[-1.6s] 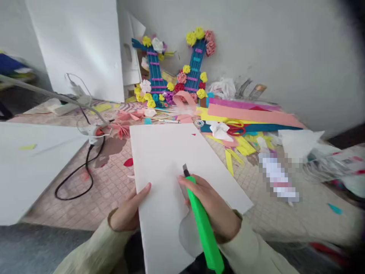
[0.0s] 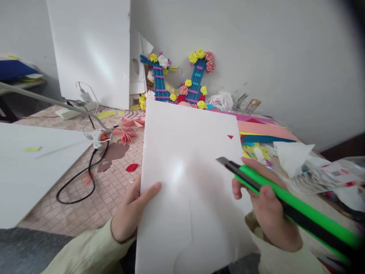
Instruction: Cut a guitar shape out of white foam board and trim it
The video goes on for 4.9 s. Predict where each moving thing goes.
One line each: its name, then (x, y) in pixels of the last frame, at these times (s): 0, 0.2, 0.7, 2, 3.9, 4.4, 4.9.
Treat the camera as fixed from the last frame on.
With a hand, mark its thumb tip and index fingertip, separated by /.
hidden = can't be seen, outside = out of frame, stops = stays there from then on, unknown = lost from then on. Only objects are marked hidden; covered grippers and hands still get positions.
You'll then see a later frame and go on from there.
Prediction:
white foam board with guitar outline: (193, 179) (190, 175) (186, 173) (186, 181) (189, 181) (186, 194) (183, 206)
green utility knife: (285, 205) (257, 200) (222, 213) (222, 222) (254, 262) (273, 240) (289, 221)
left hand: (163, 182)/(160, 170) (163, 183)/(159, 168) (163, 184)/(161, 173) (162, 184)/(159, 171) (154, 173)/(163, 164) unknown
right hand: (257, 184)/(234, 164) (217, 181)/(211, 168) (197, 199)/(192, 188) (194, 204)/(185, 194) (248, 237)/(241, 229) unknown

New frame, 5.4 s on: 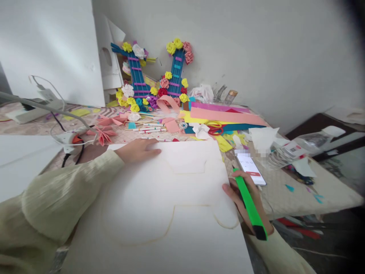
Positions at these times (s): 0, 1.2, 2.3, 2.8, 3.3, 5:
white foam board with guitar outline: (165, 202) (168, 200) (359, 48) hidden (187, 198) hidden
green utility knife: (249, 202) (299, 218) hidden (335, 240) (233, 263) hidden
right hand: (224, 185)/(232, 178) (243, 193)/(235, 182) outside unknown

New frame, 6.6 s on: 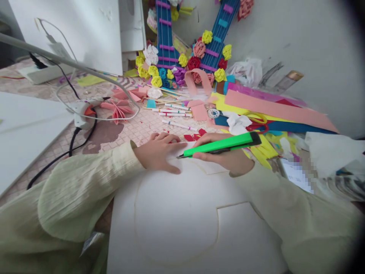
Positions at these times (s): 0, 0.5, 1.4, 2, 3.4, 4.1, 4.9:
green utility knife: (220, 145) (219, 144) (216, 147) (218, 146) (224, 147) (232, 150) (237, 155)
right hand: (195, 155)/(195, 150) (193, 155)/(193, 150) (192, 160)/(190, 153) (195, 158)/(193, 153) (201, 157)/(199, 154) (207, 158)/(206, 155) (210, 159)/(212, 158)

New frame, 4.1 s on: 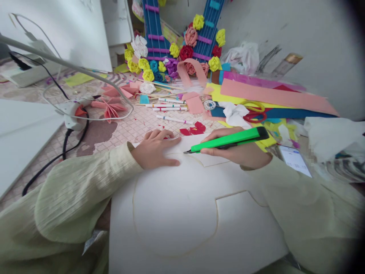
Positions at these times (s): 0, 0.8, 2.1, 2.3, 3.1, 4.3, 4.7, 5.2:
white foam board with guitar outline: (191, 201) (190, 201) (190, 201) (190, 201) (190, 199) (226, 169) (235, 172) (241, 178)
green utility knife: (227, 141) (233, 145) (246, 159) (248, 161) (348, 181) hidden hidden hidden
left hand: (180, 164)/(182, 140) (180, 163)/(182, 140) (180, 162)/(181, 140) (180, 163)/(181, 140) (179, 162)/(178, 132) (164, 145)/(155, 119) (170, 150)/(158, 130) (180, 137)/(168, 99)
right hand: (202, 151)/(202, 148) (206, 152)/(207, 150) (215, 158)/(217, 161) (218, 160)/(219, 162) (283, 160)/(275, 152) (294, 202)/(280, 172) (303, 206)/(298, 174) (308, 210)/(302, 175)

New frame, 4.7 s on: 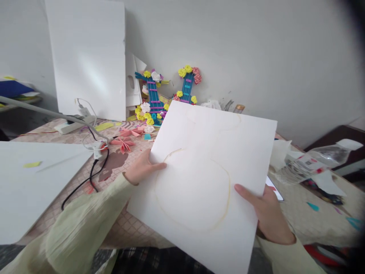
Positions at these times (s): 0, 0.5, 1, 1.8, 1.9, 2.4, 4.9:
white foam board with guitar outline: (204, 174) (207, 175) (208, 174) (207, 174) (207, 171) (184, 78) (177, 147)
green utility knife: hidden hidden hidden hidden hidden (225, 171) (222, 157)
left hand: (167, 163)/(159, 154) (172, 155)/(165, 137) (172, 156)/(166, 136) (168, 170)/(161, 148) (165, 167)/(163, 148) (151, 128)/(149, 115) (133, 165)/(133, 161)
right hand: (237, 186)/(241, 172) (240, 187)/(242, 173) (243, 186)/(242, 174) (243, 182)/(243, 172) (241, 177)/(242, 168) (224, 172)/(227, 168) (214, 157)/(212, 155)

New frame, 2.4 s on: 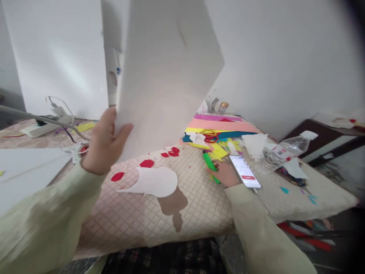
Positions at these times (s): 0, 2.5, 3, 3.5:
white foam board with guitar outline: (163, 76) (164, 145) (164, 181) (165, 181)
green utility knife: (211, 166) (208, 153) (208, 166) (208, 194)
left hand: (132, 127)/(129, 114) (117, 167)/(117, 163) (131, 203)/(144, 199) (117, 217)/(115, 197)
right hand: (210, 166)/(212, 163) (200, 153)/(199, 152) unknown

